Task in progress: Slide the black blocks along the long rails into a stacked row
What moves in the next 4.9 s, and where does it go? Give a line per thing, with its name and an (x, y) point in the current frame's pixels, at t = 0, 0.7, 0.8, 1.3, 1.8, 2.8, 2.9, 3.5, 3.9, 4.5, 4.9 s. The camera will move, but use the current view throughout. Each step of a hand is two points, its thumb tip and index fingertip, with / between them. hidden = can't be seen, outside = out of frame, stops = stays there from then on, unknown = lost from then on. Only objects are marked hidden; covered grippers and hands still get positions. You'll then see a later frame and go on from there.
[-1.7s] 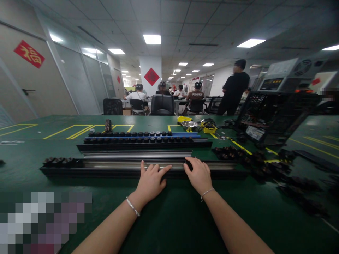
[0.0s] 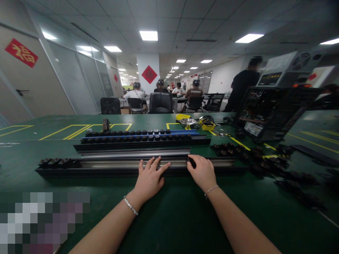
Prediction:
small black block: (192, 163) (198, 162) (198, 162) (200, 162) (203, 161) (210, 161) (211, 161) (215, 161) (216, 161) (222, 160) (223, 161)
right hand: (190, 162)/(188, 157) (196, 162)/(194, 157) (196, 162)/(194, 157) (198, 160)/(196, 157) (201, 160)/(199, 158) (208, 160)/(206, 158) (209, 160)/(207, 158) (212, 160)/(210, 158) (214, 160)/(211, 158) (219, 160)/(217, 157) (219, 160)/(217, 157)

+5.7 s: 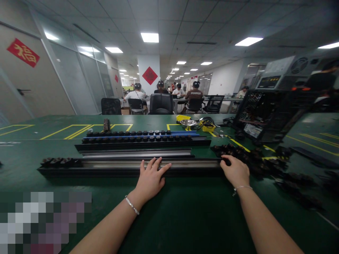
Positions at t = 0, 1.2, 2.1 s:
small black block: (227, 162) (239, 162) (247, 162)
right hand: (223, 161)/(222, 157) (234, 161)/(232, 157) (241, 161)/(242, 157)

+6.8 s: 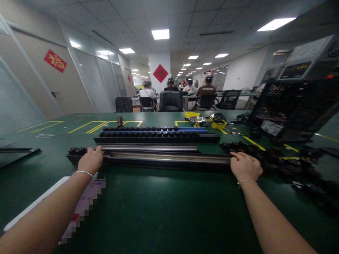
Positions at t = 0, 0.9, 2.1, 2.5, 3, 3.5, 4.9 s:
small black block: (97, 150) (101, 150) (102, 150) (102, 150) (105, 150) (108, 150) (121, 153)
left hand: (103, 150)/(101, 151) (103, 153)/(105, 152) (104, 153)/(107, 152) (110, 151)/(107, 152) (107, 153)/(110, 152) (109, 155)/(113, 152) (125, 163)/(125, 150)

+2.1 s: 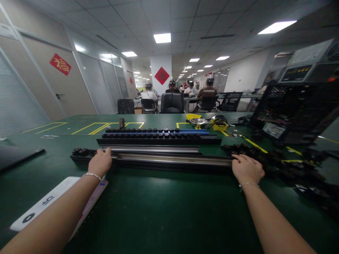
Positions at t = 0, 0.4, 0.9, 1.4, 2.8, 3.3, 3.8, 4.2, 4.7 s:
small black block: (104, 151) (105, 151) (107, 151) (110, 151) (123, 154) (124, 154) (128, 155) stops
left hand: (106, 154)/(109, 153) (112, 152)/(109, 153) (110, 154)/(112, 153) (111, 156)/(115, 153) (127, 164)/(127, 152) (129, 165)/(129, 153) (134, 165)/(133, 153) stops

